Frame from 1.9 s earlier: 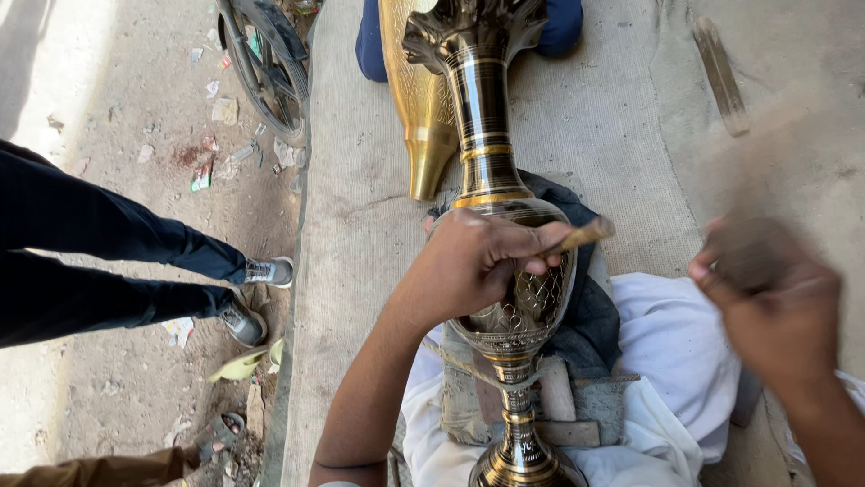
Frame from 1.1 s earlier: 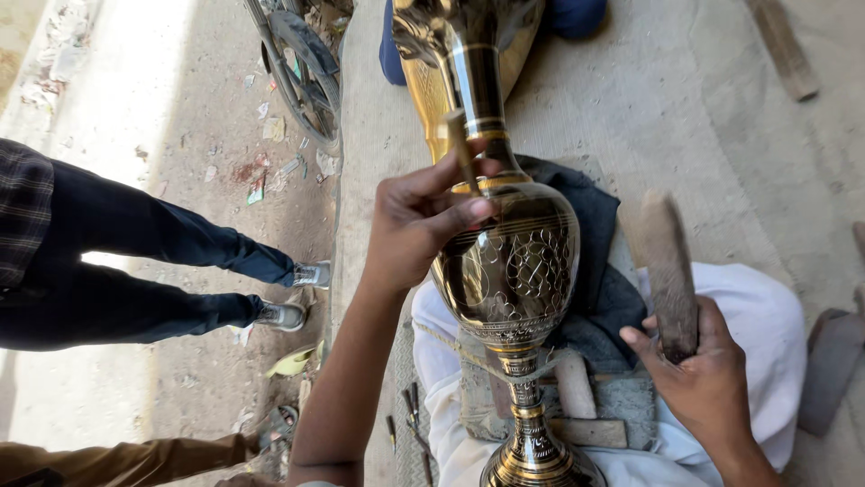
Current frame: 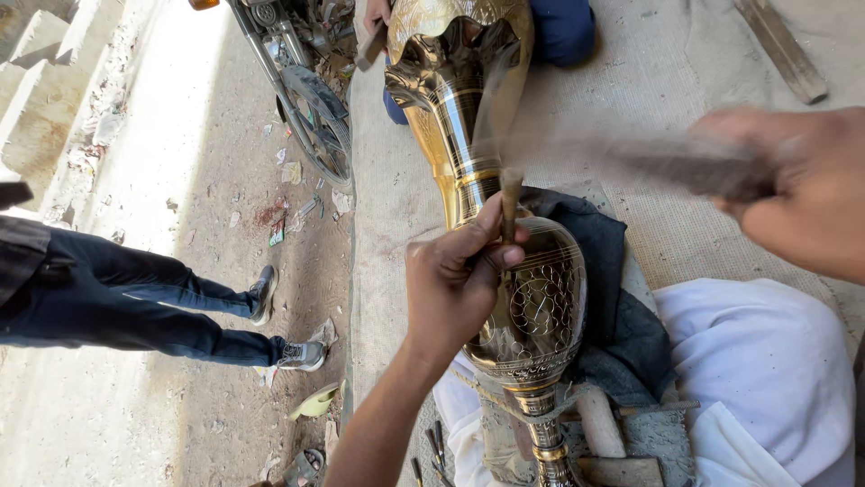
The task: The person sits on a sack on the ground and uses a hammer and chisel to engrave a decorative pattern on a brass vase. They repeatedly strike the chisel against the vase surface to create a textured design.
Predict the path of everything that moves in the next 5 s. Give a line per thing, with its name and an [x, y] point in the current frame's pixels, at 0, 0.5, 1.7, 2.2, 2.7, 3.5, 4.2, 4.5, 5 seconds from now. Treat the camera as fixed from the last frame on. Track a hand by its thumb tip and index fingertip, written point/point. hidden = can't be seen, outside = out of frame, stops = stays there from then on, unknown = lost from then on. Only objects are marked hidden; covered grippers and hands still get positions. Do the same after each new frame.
small engraving chisel: [510, 214] [543, 218] [549, 237] [477, 248] [530, 225] [589, 297] [499, 247] [461, 268] [521, 245]
flat wooden mallet stick: [642, 160] [630, 210] [776, 183] [587, 168] [640, 188] [714, 325] [714, 93] [561, 182] [640, 177]
left hand: [512, 247]/[509, 195] [532, 260]/[542, 202] [533, 264]/[549, 239] [494, 268]/[476, 228] [521, 261]/[528, 217] [543, 309]/[587, 291] [499, 272]/[501, 237] [488, 283]/[461, 248] [502, 285]/[516, 229]
right hand: [730, 200]/[683, 173] [719, 244]/[681, 197] [724, 270]/[735, 230] [725, 168]/[646, 142] [710, 236]/[683, 178] [718, 334]/[735, 329] [700, 191]/[680, 140] [687, 164]/[610, 138] [709, 223]/[671, 172]

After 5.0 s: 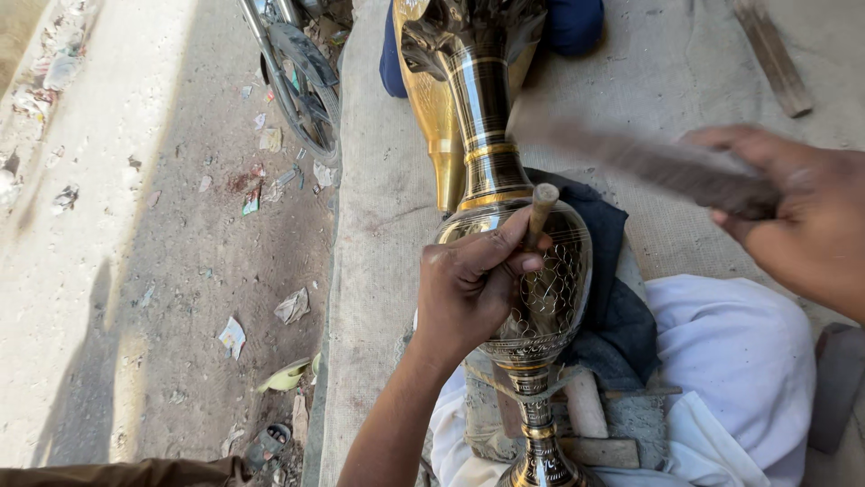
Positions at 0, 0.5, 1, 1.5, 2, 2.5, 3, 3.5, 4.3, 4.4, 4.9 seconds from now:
small engraving chisel: [538, 222] [593, 259] [574, 253] [482, 244] [523, 236] [568, 249] [556, 259] [473, 276] [548, 263] [578, 279] [534, 262]
flat wooden mallet stick: [655, 165] [820, 254] [730, 262] [588, 76] [627, 186] [688, 229] [823, 217] [573, 198] [642, 231] [760, 220] [664, 288]
left hand: [513, 261]/[537, 203] [536, 270]/[587, 251] [535, 263]/[568, 249] [499, 264]/[489, 224] [521, 267]/[524, 222] [525, 273]/[568, 243] [514, 283]/[548, 251] [497, 285]/[483, 254] [520, 280]/[550, 246] [525, 298]/[571, 263] [533, 285]/[546, 248]
right hand: [718, 215]/[687, 161] [725, 295]/[748, 290] [747, 299]/[767, 281] [703, 159]/[663, 126] [740, 207]/[683, 159] [735, 264]/[731, 229] [719, 270]/[738, 247] [708, 185]/[627, 145] [725, 251]/[726, 231] [741, 284]/[749, 278] [708, 332]/[715, 302]

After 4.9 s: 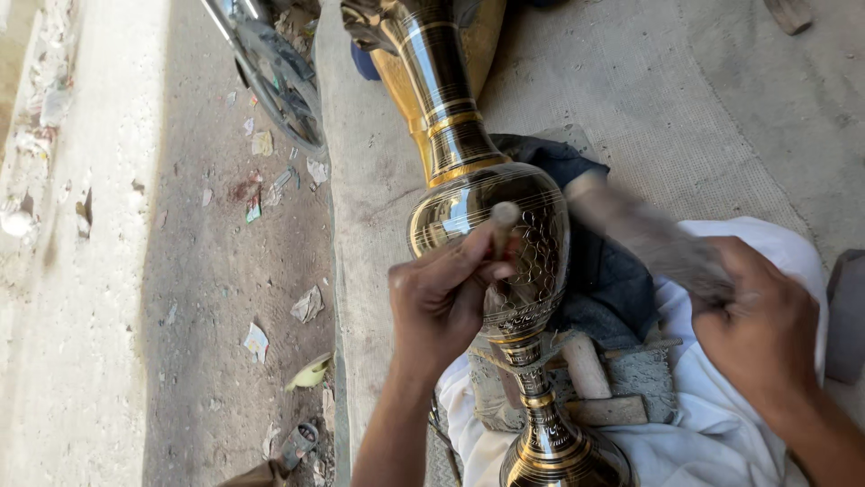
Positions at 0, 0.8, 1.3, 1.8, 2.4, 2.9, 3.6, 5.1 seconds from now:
small engraving chisel: [501, 233] [462, 256] [470, 247] [502, 254] [577, 296] [524, 246] [455, 288] [595, 293]
flat wooden mallet stick: [651, 239] [543, 178] [579, 158] [610, 197] [668, 315] [687, 178] [581, 195] [690, 323]
left hand: [505, 256]/[509, 216] [480, 268]/[467, 234] [492, 260]/[470, 232] [491, 265]/[504, 227] [501, 276]/[568, 282] [493, 276]/[519, 232] [478, 278]/[463, 262] [517, 292]/[584, 279]
right hand: [702, 278]/[705, 247] [712, 155]/[611, 105] [726, 155]/[649, 111] [733, 200]/[700, 156] [700, 309]/[713, 298] [691, 236]/[694, 203] [726, 206]/[652, 150] [716, 324]/[726, 312]

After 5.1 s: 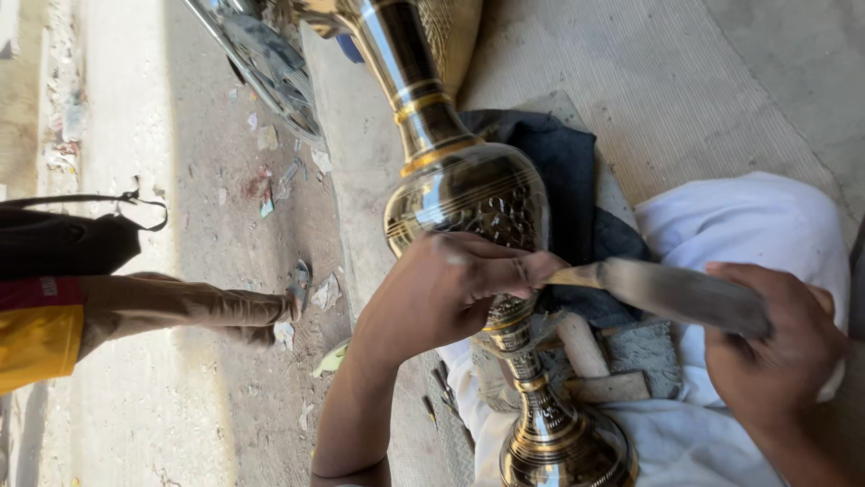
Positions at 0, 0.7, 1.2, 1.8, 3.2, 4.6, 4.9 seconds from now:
small engraving chisel: [573, 276] [336, 222] [340, 214] [336, 210] [433, 278] [487, 245] [560, 256]
flat wooden mallet stick: [687, 296] [651, 169] [584, 158] [586, 174] [459, 193] [627, 171] [775, 225]
black and gold engraved brass vase: [470, 223] [475, 232] [479, 226] [482, 226] [455, 234] stops
left hand: [495, 279]/[558, 263] [376, 222]/[350, 203] [358, 214]/[340, 196] [356, 210]/[338, 193] [457, 276]/[408, 263] [472, 276]/[475, 235] [477, 288]/[515, 276]
right hand: [715, 295]/[725, 282] [619, 246]/[632, 208] [552, 252]/[568, 227] [576, 248]/[596, 226] [589, 178]/[517, 137] [772, 175]/[725, 138] [748, 253]/[763, 226]

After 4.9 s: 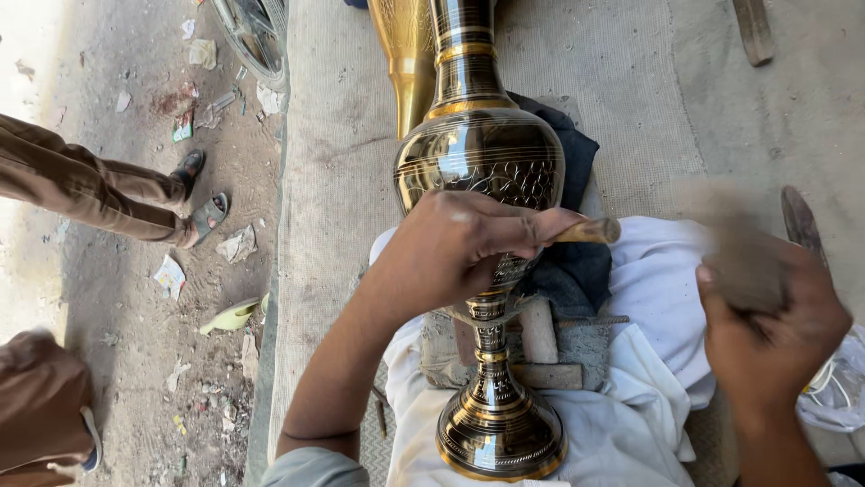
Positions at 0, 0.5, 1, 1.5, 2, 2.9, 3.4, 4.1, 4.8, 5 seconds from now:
small engraving chisel: [581, 233] [590, 259] [467, 216] [501, 217] [584, 259] [505, 218] [489, 217] [467, 217] [451, 224] [461, 220]
flat wooden mallet stick: [741, 250] [788, 325] [608, 218] [661, 144] [681, 286] [792, 81] [538, 203] [591, 146] [565, 133] [545, 184]
left hand: [485, 250]/[535, 242] [519, 254]/[560, 256] [470, 235]/[466, 197] [477, 241]/[494, 219] [488, 265]/[549, 255] [477, 238]/[496, 196] [465, 252]/[432, 233] [483, 225]/[472, 197] [484, 224]/[455, 198] [479, 224]/[465, 211]
right hand: [711, 270]/[732, 249] [666, 292]/[710, 286] [677, 256]/[667, 223] [796, 191]/[731, 136] [689, 297]/[707, 285] [738, 179]/[724, 137] [730, 182]/[630, 113] [666, 118]/[661, 8] [728, 160]/[668, 81] [709, 187]/[663, 81]

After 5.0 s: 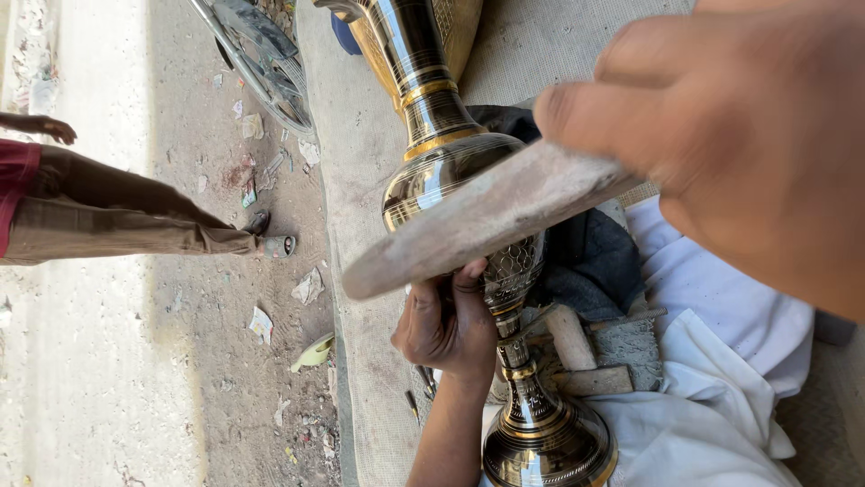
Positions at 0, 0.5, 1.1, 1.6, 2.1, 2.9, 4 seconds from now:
small engraving chisel: [440, 257] [468, 239] [577, 255] [517, 214] [442, 244] [568, 218] [612, 261]
flat wooden mallet stick: [493, 216] [567, 170] [674, 260] [687, 231] [538, 45] [715, 210] hidden
left hand: [465, 254]/[443, 247] [476, 243]/[471, 219] [493, 271]/[554, 247] [500, 245]/[533, 213] [476, 241]/[443, 221] [512, 250]/[565, 204] [570, 270]/[615, 264]
right hand: [667, 181]/[572, 99] [719, 159]/[662, 96] [701, 270]/[712, 253] [665, 276]/[684, 255] [667, 134]/[627, 73] [692, 258]/[713, 227] unknown

